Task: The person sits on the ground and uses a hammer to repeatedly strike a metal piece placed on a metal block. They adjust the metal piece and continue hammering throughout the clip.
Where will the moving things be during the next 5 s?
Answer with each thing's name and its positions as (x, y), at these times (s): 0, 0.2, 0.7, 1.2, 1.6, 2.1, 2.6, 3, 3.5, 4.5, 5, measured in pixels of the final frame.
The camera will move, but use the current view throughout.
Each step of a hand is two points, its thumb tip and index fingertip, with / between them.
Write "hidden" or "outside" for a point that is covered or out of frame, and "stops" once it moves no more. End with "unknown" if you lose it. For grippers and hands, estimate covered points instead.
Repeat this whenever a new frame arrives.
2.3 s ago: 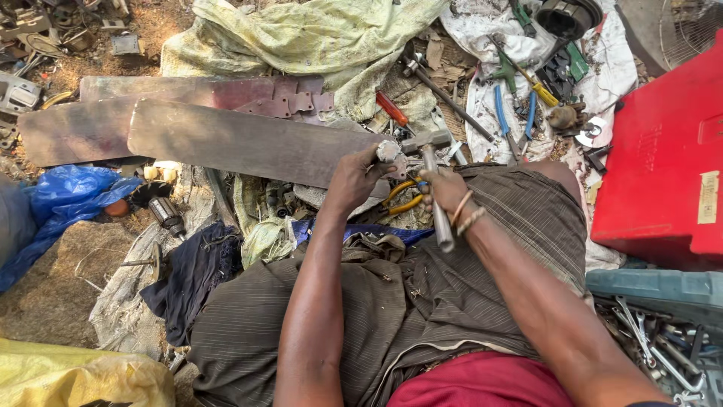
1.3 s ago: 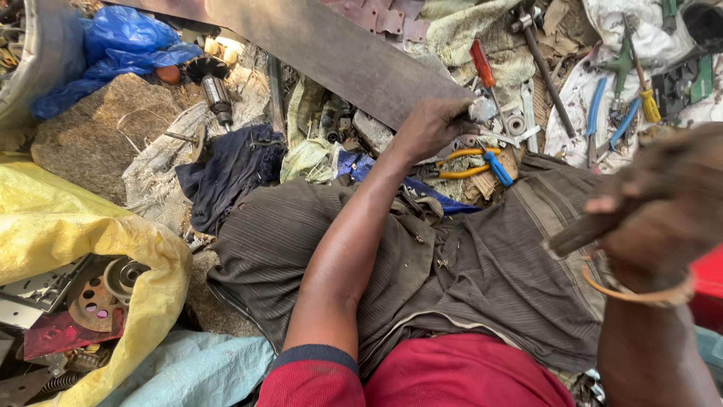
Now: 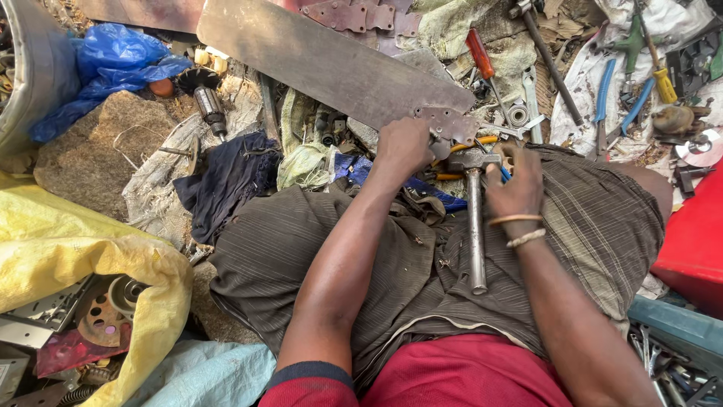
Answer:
grey-brown fan blade: (333, 68) (331, 67) (334, 69) (337, 70) (336, 69) (338, 73) (335, 77) (337, 81) (352, 78) (347, 83) (369, 65)
blue-handled screwdriver: (499, 167) (490, 158) (491, 161) (485, 159) (478, 158) (469, 156) (464, 154) (501, 157) (532, 120) (561, 95) (561, 95)
brown metal blade bracket: (446, 122) (446, 122) (454, 130) (457, 130) (456, 128) (457, 130) (460, 127) (458, 124) outside stops
maroon metal blade bracket: hidden hidden hidden hidden hidden hidden hidden hidden (454, 115) (464, 94) (79, 330)
left hand: (429, 153)/(418, 142) (420, 167)/(407, 145) (438, 151)/(438, 122) (439, 148)/(441, 120) (438, 148)/(440, 106) (439, 150)/(440, 108) (442, 150)/(444, 108) (443, 136)/(444, 119) (462, 170)/(462, 165) (381, 133)/(373, 84) (363, 78)/(333, 62)
right hand: (491, 167)/(501, 152) (492, 149)/(503, 151) (489, 152)/(495, 161) (488, 162)/(492, 159) (517, 133)/(521, 137) (483, 181)/(476, 161) (472, 182)/(467, 153) (496, 167)/(503, 148) (528, 135)/(532, 121) (499, 113)/(498, 103) (392, 152)/(390, 129)

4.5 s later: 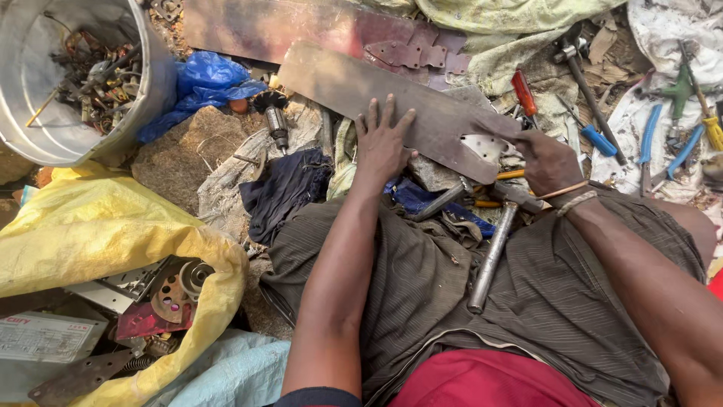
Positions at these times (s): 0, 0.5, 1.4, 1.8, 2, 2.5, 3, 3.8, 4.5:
steel-handled hammer: (500, 237) (500, 237) (500, 237) (500, 237) (500, 237) (500, 237) (500, 237) (511, 225) (497, 135)
grey-brown fan blade: (390, 110) (411, 95) (514, 93) (508, 106) (518, 107) (453, 114) (447, 106) (425, 94) (423, 98)
maroon metal blade bracket: (500, 127) (148, 304) hidden hidden hidden hidden hidden (135, 358) (135, 358)
left hand: (417, 157)/(414, 112) (405, 106)/(379, 91) (308, 58)/(340, 57) (360, 91)/(346, 57) (373, 85)/(371, 76) (382, 92)/(410, 111) (406, 100)/(404, 98) (390, 89)/(383, 93) (385, 100)/(373, 105)
right hand: (532, 146)/(532, 137) (433, 173)/(433, 153) (652, 115)/(675, 102) (710, 125)/(679, 102) (676, 122)/(695, 94) (412, 157)/(418, 107) (411, 175)/(422, 129) (499, 216)/(502, 209) (488, 156)/(501, 170)

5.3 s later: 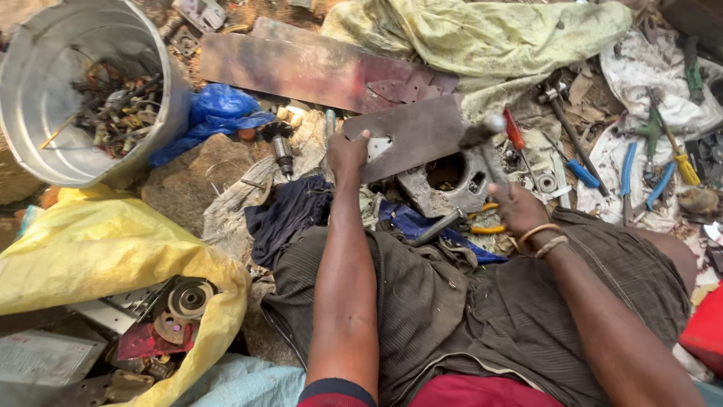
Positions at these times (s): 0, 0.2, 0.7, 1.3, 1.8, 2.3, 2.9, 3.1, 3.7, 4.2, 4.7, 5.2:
steel-handled hammer: (494, 170) (548, 176) (550, 192) (545, 191) (537, 191) (505, 204) (505, 204) (505, 204) (539, 195) (556, 183) (475, 189) (589, 145)
grey-brown fan blade: (407, 137) (405, 151) (336, 223) hidden hidden hidden hidden hidden hidden hidden hidden hidden
maroon fan blade: (316, 75) (316, 75) (316, 75) (316, 75) (316, 75) (318, 73) (318, 74) (332, 72) (400, 134) (399, 136) (394, 130) (384, 117)
left hand: (365, 132)/(350, 135) (363, 135)/(353, 144) (305, 109)/(293, 109) (328, 28)/(327, 21) (325, 111)/(321, 104) (317, 110)/(313, 104) (333, 107)/(327, 105) (340, 109)/(334, 108) (379, 140)/(358, 145) (387, 148)/(372, 154) (387, 144)/(370, 149) (386, 132)/(372, 135)
right hand: (497, 180)/(504, 199) (537, 187)/(535, 200) (540, 190)/(534, 203) (527, 193)/(526, 201) (528, 194)/(548, 179) (411, 117)/(422, 86) (416, 116)/(422, 89) (431, 110)/(442, 76) (510, 213)/(544, 202) (527, 207)/(540, 198) (475, 215)/(493, 191) (568, 193)/(580, 175)

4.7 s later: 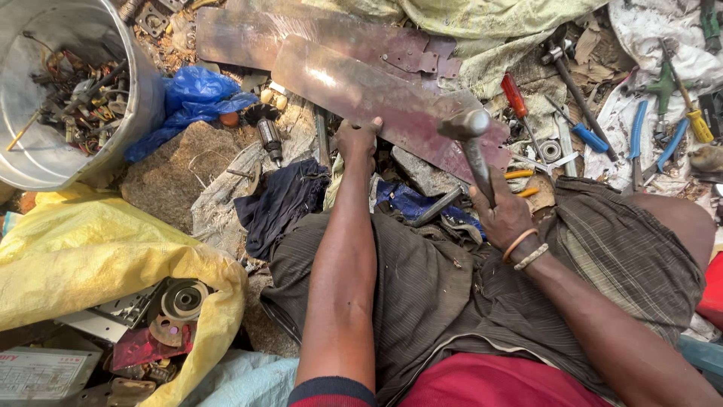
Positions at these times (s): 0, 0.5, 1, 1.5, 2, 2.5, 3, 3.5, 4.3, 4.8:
steel-handled hammer: (477, 164) (614, 109) (520, 116) (532, 108) (540, 121) (531, 119) (526, 130) stops
steel chisel: (437, 207) (437, 207) (437, 207) (437, 207) (437, 207) (437, 207) (437, 207) (437, 207) (434, 185) (436, 153)
maroon fan blade: (386, 104) (375, 91) (374, 88) (364, 85) (358, 79) (360, 79) (362, 89) (367, 86) (367, 79) (368, 86)
left hand: (380, 120)/(362, 127) (378, 107)/(363, 112) (379, 107)/(357, 109) (370, 105)/(346, 105) (365, 102)/(348, 105) (367, 100)/(352, 107) (367, 105)/(350, 111) (350, 101)/(341, 109) (439, 197)/(432, 171) (423, 145)/(417, 133)
right hand: (476, 189)/(494, 163) (579, 162)/(590, 141) (514, 155)/(525, 157) (524, 141)/(536, 154) (530, 158)/(532, 174) (521, 156)/(532, 171) (516, 156)/(519, 171) (629, 250)/(645, 233) (520, 181)/(527, 176) (479, 123)/(461, 85)

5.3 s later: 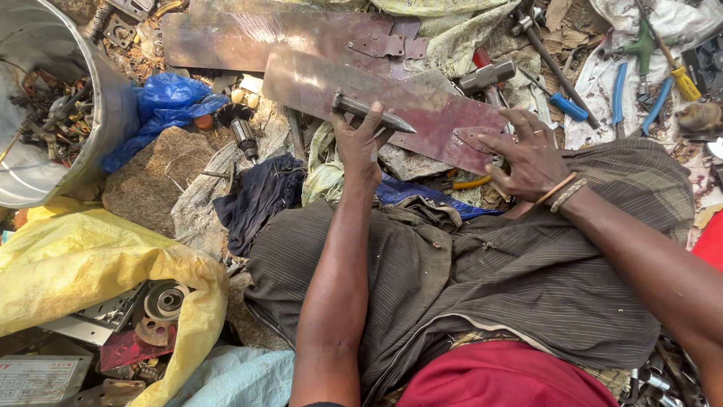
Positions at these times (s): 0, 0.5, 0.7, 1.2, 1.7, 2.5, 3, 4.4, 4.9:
steel-handled hammer: (494, 96) (494, 96) (494, 96) (502, 114) (508, 109) (536, 128) (532, 134) (520, 175) (519, 160)
steel chisel: (375, 114) (425, 98) (441, 102) (451, 105) (468, 114) (471, 113) (473, 115) (343, 141) (339, 140)
maroon fan blade: (386, 111) (378, 104) (377, 106) (375, 108) (375, 108) (375, 108) (375, 108) (374, 109) (357, 101)
left hand: (376, 106)/(352, 95) (439, 110)/(422, 93) (459, 116)/(446, 96) (460, 120)/(453, 98) (466, 130)/(466, 101) (475, 124)/(480, 100) (473, 123)/(481, 103) (350, 111)/(333, 123) (339, 103)/(327, 111)
right hand: (483, 166)/(474, 134) (454, 179)/(452, 134) (490, 143)/(505, 110) (504, 147)/(509, 132) (513, 133)/(524, 117) (566, 156)/(580, 146) (557, 160)/(559, 161) (504, 179)/(504, 190) (513, 180)/(513, 191)

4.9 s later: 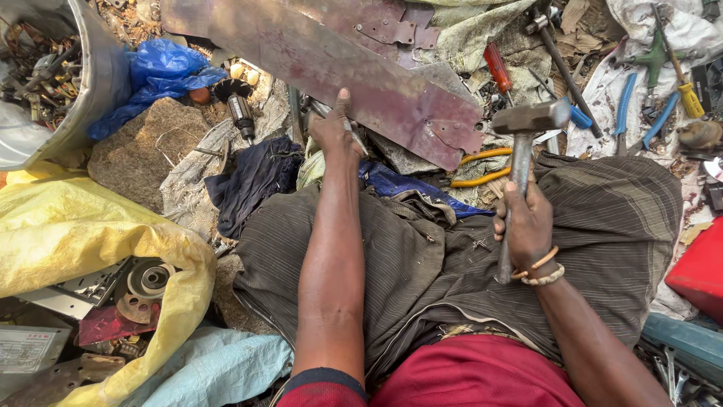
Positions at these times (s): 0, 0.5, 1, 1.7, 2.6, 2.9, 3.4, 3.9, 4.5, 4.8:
steel-handled hammer: (521, 164) (497, 150) (491, 146) (488, 147) (522, 146) (668, 175) (662, 186) (687, 134) (551, 133) (675, 138)
steel chisel: (339, 127) (339, 124) (339, 127) (458, 99) (468, 108) (481, 110) (483, 112) (482, 109) (482, 112) (486, 114)
maroon fan blade: (361, 88) (362, 85) (357, 86) (339, 83) stops
left hand: (342, 88)/(329, 95) (347, 90)/(333, 101) (344, 95)/(320, 105) (471, 113)/(462, 83) (474, 122)/(477, 91) (479, 123)/(486, 98) (486, 126)/(486, 113) (481, 122)/(477, 110) (482, 128)/(479, 112) (487, 133)/(473, 122)
right hand: (512, 183)/(510, 194) (479, 176)/(483, 188) (476, 165)/(488, 178) (472, 167)/(482, 178) (511, 166)/(511, 185) (689, 147)/(650, 160) (671, 158)/(628, 166) (593, 158)/(583, 172) (549, 169)/(563, 195) (595, 166)/(585, 191)

